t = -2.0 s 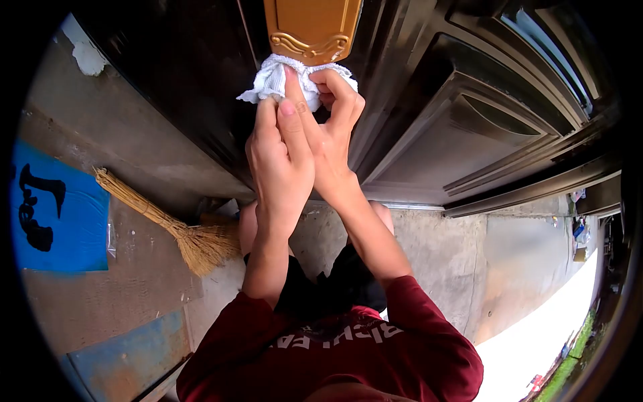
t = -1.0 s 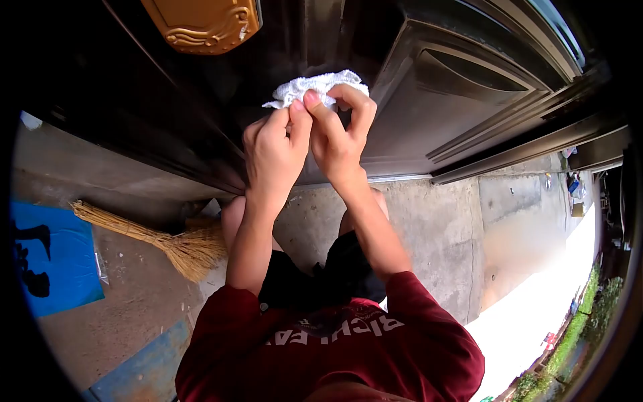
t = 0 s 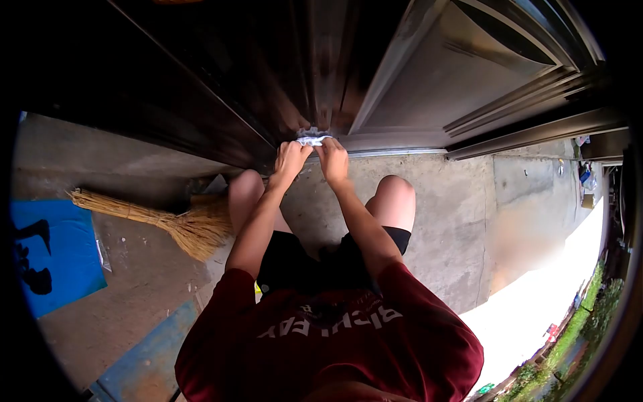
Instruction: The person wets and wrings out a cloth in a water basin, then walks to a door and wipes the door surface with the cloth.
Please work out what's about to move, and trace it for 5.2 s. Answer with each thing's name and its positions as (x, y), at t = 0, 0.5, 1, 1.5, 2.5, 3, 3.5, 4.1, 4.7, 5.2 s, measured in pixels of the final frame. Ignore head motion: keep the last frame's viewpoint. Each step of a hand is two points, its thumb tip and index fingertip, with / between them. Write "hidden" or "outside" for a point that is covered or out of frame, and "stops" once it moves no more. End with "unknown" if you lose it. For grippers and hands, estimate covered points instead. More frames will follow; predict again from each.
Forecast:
white cloth: (312, 141) (290, 143) (337, 124) (302, 147) (297, 152) (330, 143) (411, 137) (418, 138) (358, 135) (409, 131)
left hand: (309, 144)/(300, 150) (294, 148)/(294, 157) (334, 128)/(326, 140) (301, 151)/(300, 159) (293, 153)/(295, 161) (324, 145)/(321, 154) (407, 138)/(402, 143) (413, 140)/(407, 147) (354, 136)/(349, 146) (401, 132)/(393, 141)
right hand: (317, 146)/(322, 144) (299, 149)/(302, 148) (342, 130)/(346, 131) (311, 150)/(315, 149) (297, 157)/(301, 157) (331, 146)/(334, 147) (413, 140)/(416, 140) (424, 140)/(427, 139) (372, 136)/(376, 135) (415, 135)/(419, 133)

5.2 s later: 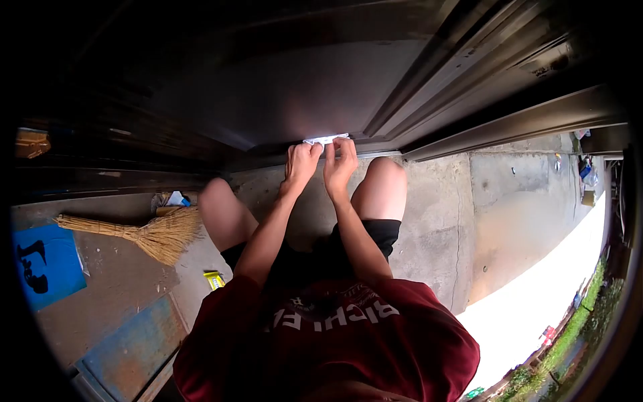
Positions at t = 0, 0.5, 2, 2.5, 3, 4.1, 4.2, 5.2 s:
white cloth: (325, 140) (323, 140) (237, 119) (241, 84) (307, 129) (401, 24) (392, 55) (462, 50)
left hand: (316, 143)/(312, 151) (315, 143)/(312, 152) (228, 124)/(226, 138) (227, 97)/(224, 119) (293, 134)/(289, 146) (372, 39)/(363, 69) (371, 69)/(361, 88) (446, 64)/(434, 73)
right hand: (331, 144)/(335, 142) (332, 142)/(336, 141) (238, 125)/(242, 121) (249, 99)/(252, 91) (312, 137)/(313, 130) (405, 46)/(425, 32) (396, 65)/(410, 54) (461, 61)/(479, 56)

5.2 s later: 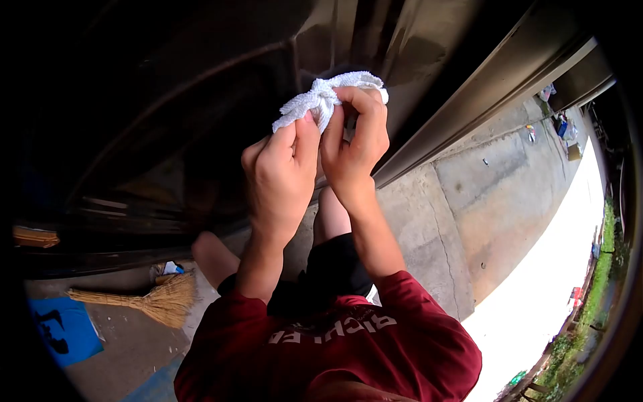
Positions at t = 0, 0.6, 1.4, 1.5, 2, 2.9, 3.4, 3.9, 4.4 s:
white cloth: (325, 96) (319, 184) (254, 210) (271, 198) (243, 208) (224, 230) (255, 217) (215, 233) (264, 215)
left hand: (309, 121)/(306, 131) (306, 192)/(305, 197) (244, 216)/(245, 220) (258, 208)/(258, 212) (238, 214)/(239, 217) (221, 236)/(222, 236) (253, 225)/(252, 224) (217, 238)/(218, 238) (260, 220)/(261, 225)
right hand: (333, 106)/(340, 96) (324, 185)/(325, 182) (261, 212)/(263, 210) (276, 201)/(278, 199) (246, 213)/(247, 210) (226, 237)/(224, 231) (253, 222)/(256, 217) (217, 248)/(210, 238) (262, 223)/(263, 215)

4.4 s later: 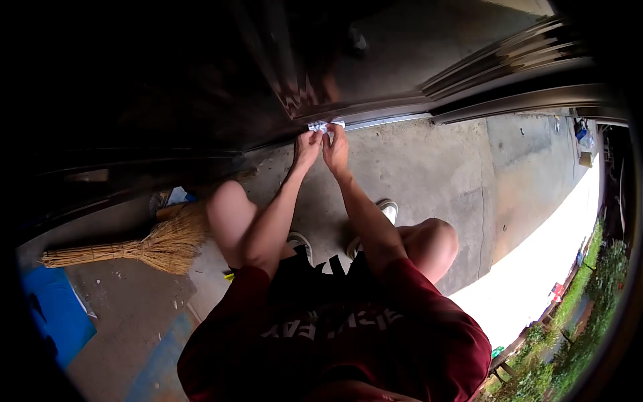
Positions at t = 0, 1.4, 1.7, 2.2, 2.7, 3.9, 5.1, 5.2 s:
white cloth: (325, 127) (432, 101) (487, 83) (557, 56) (562, 57) (483, 86) (409, 114) (409, 115)
left hand: (317, 132)/(316, 140) (427, 99)/(419, 106) (486, 82)/(476, 88) (556, 53)/(543, 60) (564, 55)/(554, 60) (476, 89)/(475, 86) (402, 122)/(400, 113) (398, 129)/(398, 116)
right hand: (322, 136)/(325, 126) (431, 106)/(435, 103) (486, 89)/(492, 87) (548, 65)/(567, 64) (550, 66)/(567, 61) (476, 97)/(485, 88) (407, 114)/(402, 112) (406, 117)/(402, 114)

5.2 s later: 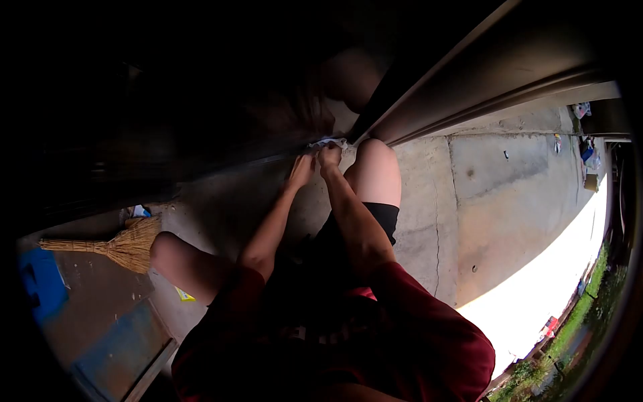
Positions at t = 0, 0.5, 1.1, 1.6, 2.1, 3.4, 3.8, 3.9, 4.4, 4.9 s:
white cloth: (330, 144) (271, 156) (290, 149) (232, 165) (268, 151) (161, 193) (179, 191) (174, 191) (95, 206) hidden
left hand: (312, 160)/(316, 145) (266, 162)/(265, 157) (278, 155)/(277, 152) (228, 170)/(226, 167) (254, 155)/(252, 155) (158, 199)/(159, 198) (176, 193)/(177, 192) (171, 194)/(172, 193) (92, 217)/(95, 213) unknown
right hand: (324, 146)/(325, 143) (273, 163)/(274, 156) (286, 152)/(290, 150) (230, 174)/(229, 167) (266, 155)/(272, 150) (161, 201)/(160, 195) (175, 202)/(174, 192) (171, 200)/(170, 192) (99, 211)/(95, 206) unknown

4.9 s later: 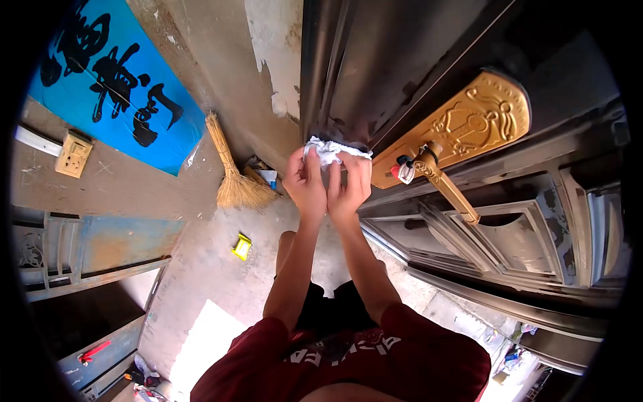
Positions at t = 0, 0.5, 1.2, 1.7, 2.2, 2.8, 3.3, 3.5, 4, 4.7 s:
white cloth: (333, 152) (372, 32) hidden outside (538, 52) (544, 100) (557, 158) (560, 172) (577, 205) (595, 236)
left hand: (310, 151)/(312, 147) (333, 49)/(328, 41) unknown
right hand: (335, 160)/(339, 153) (377, 53)/(402, 23) unknown

